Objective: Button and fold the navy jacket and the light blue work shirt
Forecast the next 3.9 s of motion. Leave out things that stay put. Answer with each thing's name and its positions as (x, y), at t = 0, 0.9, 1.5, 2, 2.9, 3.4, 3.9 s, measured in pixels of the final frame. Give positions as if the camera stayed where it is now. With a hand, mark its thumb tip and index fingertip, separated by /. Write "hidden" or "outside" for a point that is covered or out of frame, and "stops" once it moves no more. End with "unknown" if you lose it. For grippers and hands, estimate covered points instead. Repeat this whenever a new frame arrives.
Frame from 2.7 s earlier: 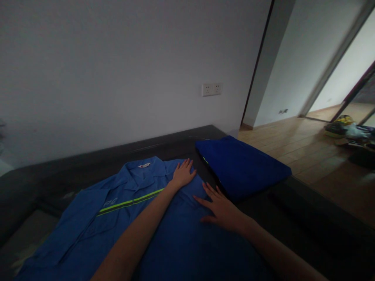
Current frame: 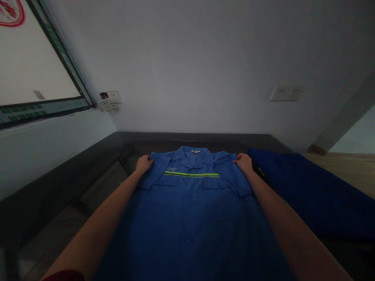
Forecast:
light blue work shirt: (190, 215) (187, 224) (188, 231) (188, 221) (193, 221) (189, 226) (207, 224)
left hand: (153, 160)/(151, 159) (112, 203)/(115, 198) (86, 267)/(87, 259) outside/(87, 278) outside/(93, 280) outside unknown
right hand: (234, 161)/(236, 160) (224, 175)/(222, 168) (166, 178)/(166, 179) (133, 170)/(145, 164) (143, 169)/(148, 167) (145, 164)/(148, 161) (183, 157)/(182, 152)

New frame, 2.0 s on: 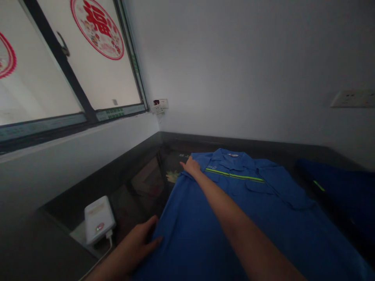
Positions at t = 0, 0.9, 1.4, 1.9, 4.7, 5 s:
light blue work shirt: (234, 215) (240, 216) (238, 218) (257, 221) (284, 227) (282, 223)
left hand: (161, 237)/(162, 231) (164, 257)/(163, 235) (161, 264)/(166, 234) unknown
right hand: (181, 163)/(189, 159) (187, 163)/(190, 163) (190, 159)/(192, 157) (228, 157)/(225, 152) (313, 199)/(306, 189) (310, 197)/(298, 189)

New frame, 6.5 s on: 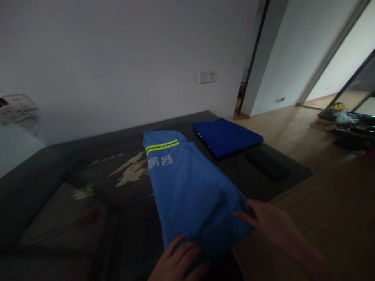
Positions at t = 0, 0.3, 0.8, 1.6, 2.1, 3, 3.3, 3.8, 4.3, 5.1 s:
left hand: (204, 268)/(210, 262) (201, 265)/(209, 255) (198, 277)/(207, 256) stops
right hand: (235, 212)/(249, 218) (237, 216)/(244, 217) (244, 195)/(252, 202) (253, 208)/(248, 199) (252, 207)/(251, 206) (253, 212)/(258, 212) (253, 213)/(254, 211) (223, 166)/(227, 171) (201, 155)/(205, 155) (201, 153)/(201, 149)

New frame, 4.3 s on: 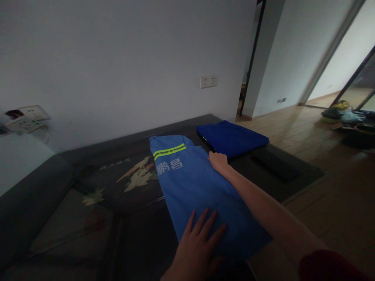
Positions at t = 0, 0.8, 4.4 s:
light blue work shirt: (199, 194) (200, 195) (192, 206)
right hand: (208, 157)/(211, 157) (208, 155)/(207, 152) (228, 192)/(231, 198)

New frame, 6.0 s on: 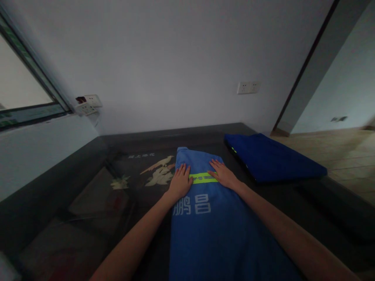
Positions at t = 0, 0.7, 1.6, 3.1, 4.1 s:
light blue work shirt: (210, 219) (206, 202) (204, 196) (205, 192) (208, 202)
left hand: (192, 177)/(190, 167) (194, 157)/(194, 150) (179, 151)/(176, 152) (187, 147)/(188, 144) (192, 154)/(191, 148)
right hand: (208, 170)/(210, 163) (208, 172)/(209, 163) (207, 172)/(209, 163) (193, 145)/(194, 145) (206, 136)/(205, 138)

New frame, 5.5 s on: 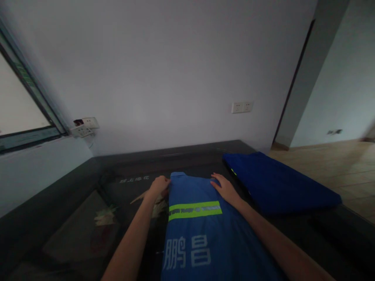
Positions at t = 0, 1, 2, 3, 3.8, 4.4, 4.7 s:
light blue work shirt: (208, 238) (212, 247) (204, 230) (202, 234) outside outside outside
left hand: (170, 181)/(169, 183) (172, 185)/(171, 186) (176, 173)/(177, 168) (171, 175)/(173, 168) outside outside outside
right hand: (213, 182)/(211, 177) (212, 186)/(216, 183) (204, 173)/(202, 164) (202, 179)/(200, 176) outside outside outside

